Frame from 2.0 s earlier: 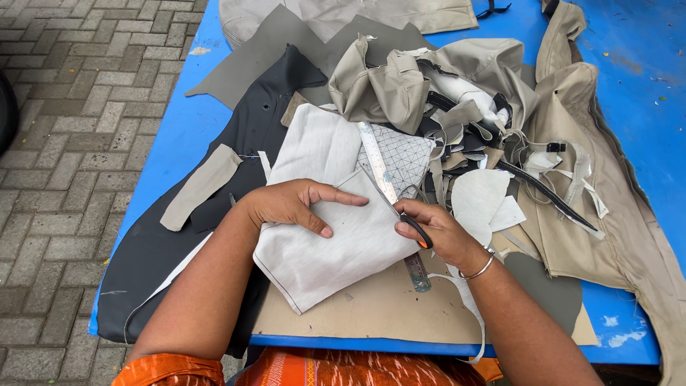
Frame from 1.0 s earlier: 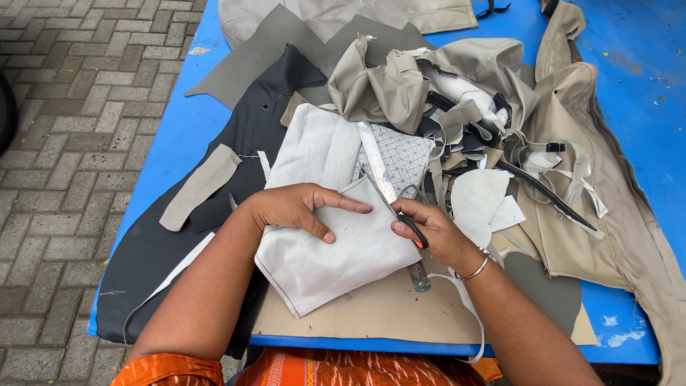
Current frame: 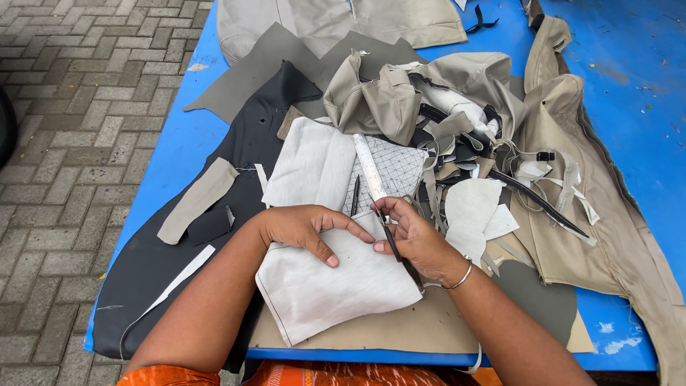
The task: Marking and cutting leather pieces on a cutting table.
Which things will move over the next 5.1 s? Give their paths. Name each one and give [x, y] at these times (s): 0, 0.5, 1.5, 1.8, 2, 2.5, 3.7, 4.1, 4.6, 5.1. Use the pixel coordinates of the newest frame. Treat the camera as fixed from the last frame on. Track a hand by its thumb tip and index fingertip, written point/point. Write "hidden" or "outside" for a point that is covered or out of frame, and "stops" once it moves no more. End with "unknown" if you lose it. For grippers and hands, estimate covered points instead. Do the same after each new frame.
white-backed leather piece: [334, 279] [374, 194] [340, 179] [340, 187] [343, 187] [312, 119] [316, 114] [315, 114] [330, 144] [337, 157]
black and orange scissors: [386, 229] [435, 195] [413, 191] [394, 200] [391, 205] [400, 195] [394, 198] [395, 200] [397, 197] [400, 197]
left hand: [335, 258]/[369, 231] [294, 185]/[366, 170] [320, 193]/[322, 164] [326, 201]/[332, 175] [328, 207]/[336, 177] [305, 161]/[299, 127] [313, 161]/[300, 128] [312, 159]/[299, 125] [315, 167]/[302, 133] [321, 173]/[310, 137]
right hand: [374, 248]/[376, 206] [416, 193]/[440, 182] [395, 206]/[400, 184] [390, 196]/[393, 195] [386, 201]/[385, 205] [393, 210]/[392, 191] [393, 210]/[386, 203] [392, 211]/[387, 204] [395, 209]/[388, 202] [398, 209]/[390, 201]

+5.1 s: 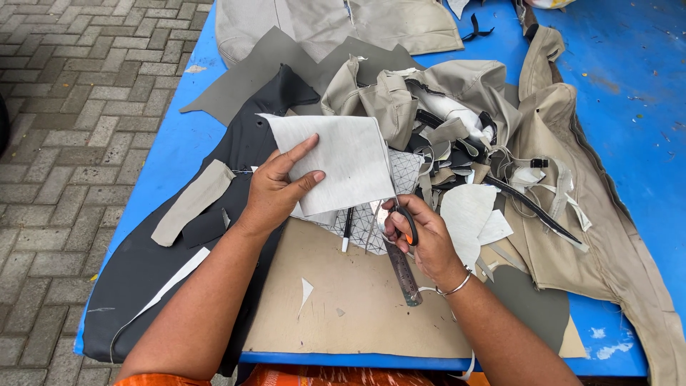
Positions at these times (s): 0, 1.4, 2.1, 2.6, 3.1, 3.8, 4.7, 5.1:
white-backed leather piece: [334, 161] [339, 167] [338, 184] [337, 191] [332, 165] [329, 160] [333, 166] [339, 171]
black and orange scissors: [397, 202] [397, 204] [385, 208] [383, 212] [392, 206] [395, 208] stops
left hand: [318, 176]/[307, 141] [324, 181]/[316, 142] [322, 184]/[321, 157] [326, 191]/[324, 164] [322, 174]/[318, 141] [325, 182]/[313, 142] [329, 186]/[316, 142] [333, 189]/[321, 143]
right hand: [395, 214]/[386, 206] [392, 215]/[387, 208] [383, 211]/[380, 214] [381, 213]/[378, 221] [389, 213]/[384, 206] [392, 216]/[384, 205] [396, 216]/[390, 206] [396, 215]/[390, 205]

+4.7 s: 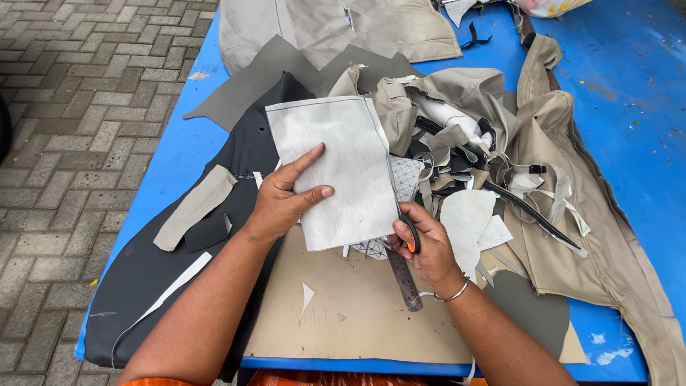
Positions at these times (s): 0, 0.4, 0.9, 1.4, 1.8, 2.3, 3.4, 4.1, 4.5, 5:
white-backed leather piece: [334, 172] [340, 177] [340, 176] [346, 183] [349, 188] [353, 192] [359, 202] [359, 205] [361, 209] [361, 213]
black and orange scissors: [399, 212] [400, 211] [399, 209] [403, 207] [405, 207] [406, 208] [410, 205] [411, 202] stops
left hand: [331, 191]/[318, 148] [335, 194]/[324, 150] [333, 194]/[323, 150] [338, 200]/[330, 155] [339, 203]/[333, 157] [341, 207]/[337, 159] [346, 219]/[349, 172] [346, 222]/[350, 174] [347, 225]/[354, 178] [348, 229]/[357, 184]
right hand: [397, 221]/[391, 211] [397, 220]/[391, 210] [397, 220]/[392, 211] [399, 218]/[393, 210] [404, 218]/[397, 209] [403, 217]/[396, 208] [407, 211]/[400, 204] [405, 212]/[400, 203] [408, 212]/[403, 204] [411, 210]/[406, 201]

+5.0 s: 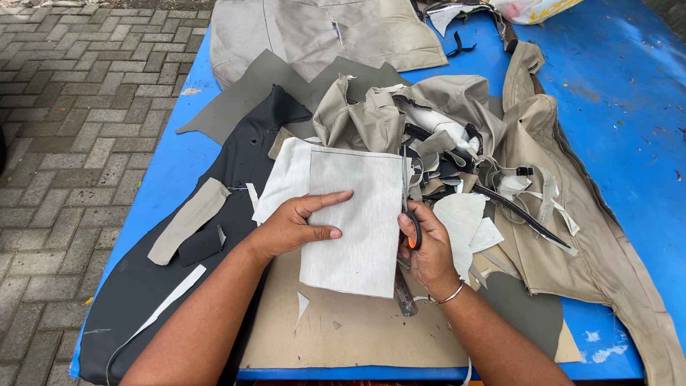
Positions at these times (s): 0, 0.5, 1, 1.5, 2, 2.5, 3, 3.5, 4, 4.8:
white-backed leather piece: [354, 221] [355, 226] [357, 230] [351, 225] [317, 206] [304, 192] [303, 173] [328, 175] stops
black and orange scissors: [406, 206] [409, 205] [412, 204] [412, 200] [397, 210] [377, 227] [374, 233] [381, 225] stops
left hand: [341, 237]/[348, 192] [342, 241]/[351, 197] [342, 245]/[354, 202] [342, 231]/[351, 199] [304, 184]/[298, 166] [304, 154]/[304, 152] [304, 134]/[306, 136] [325, 138]/[323, 143] stops
right hand: [402, 215]/[397, 207] [404, 213]/[399, 205] [407, 211]/[401, 205] [404, 211]/[403, 204] [390, 219]/[388, 207] [378, 237]/[366, 228] [371, 240]/[362, 234] [381, 234]/[370, 226] [380, 234]/[371, 227] [380, 232]/[376, 226]

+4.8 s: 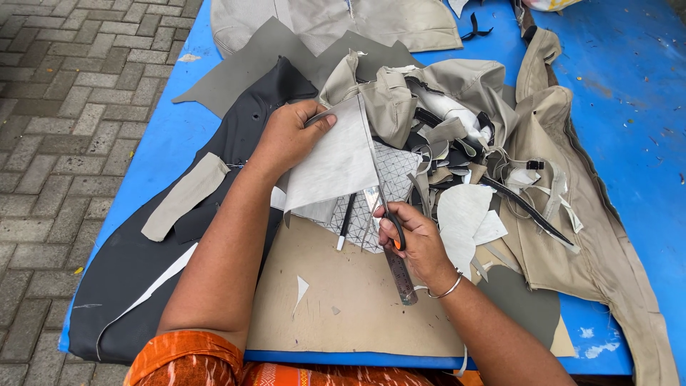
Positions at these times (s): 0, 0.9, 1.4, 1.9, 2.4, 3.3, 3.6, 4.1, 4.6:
white-backed leather piece: [334, 159] [346, 164] [355, 172] [356, 174] [363, 184] [356, 192] [355, 198] stops
left hand: [332, 115]/[331, 121] [343, 124]/[341, 129] [352, 132]/[350, 136] [352, 133]/[349, 138] [357, 143]/[357, 148] [357, 154]/[354, 160] [360, 153]/[352, 166] [361, 154]/[353, 168] [365, 162]/[355, 175]
right hand: [382, 219]/[377, 213] [386, 215]/[381, 209] [390, 213]/[382, 207] [390, 213]/[384, 206] [392, 211]/[385, 203] stops

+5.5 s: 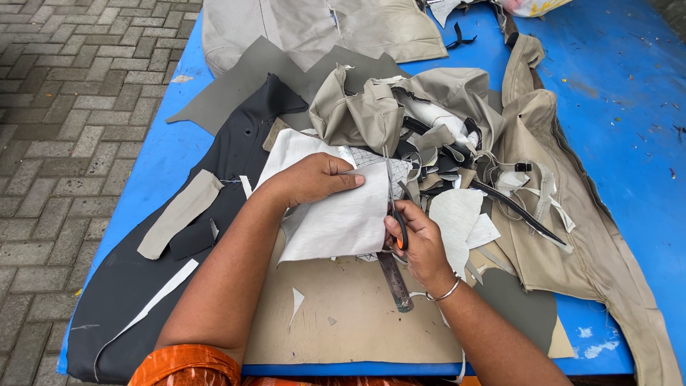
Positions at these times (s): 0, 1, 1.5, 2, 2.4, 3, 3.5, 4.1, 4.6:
white-backed leather piece: [340, 217] [332, 221] [287, 188] stops
black and orange scissors: [393, 208] [397, 206] [400, 199] [421, 187] [429, 200] [424, 211] [427, 205] [443, 163] [416, 147]
crumpled beige leather cover: [356, 113] [356, 113] [356, 113] [356, 113] [367, 112] [328, 67] [285, 94] [365, 212] [344, 213]
left hand: [358, 179]/[349, 191] [355, 182]/[349, 192] [278, 145]/[263, 114] [361, 175]/[360, 151] [348, 129]/[355, 88] [294, 33]/[297, 25] [275, 87]/[275, 73] [360, 175]/[366, 172] [325, 188]/[325, 168]
right hand: [388, 219]/[384, 209] [389, 214]/[389, 206] [386, 211]/[393, 195] [430, 205]/[431, 189] [438, 218]/[436, 205] [440, 217]/[449, 213] [429, 224]/[430, 202] [422, 191]/[431, 158] [395, 175]/[406, 146]

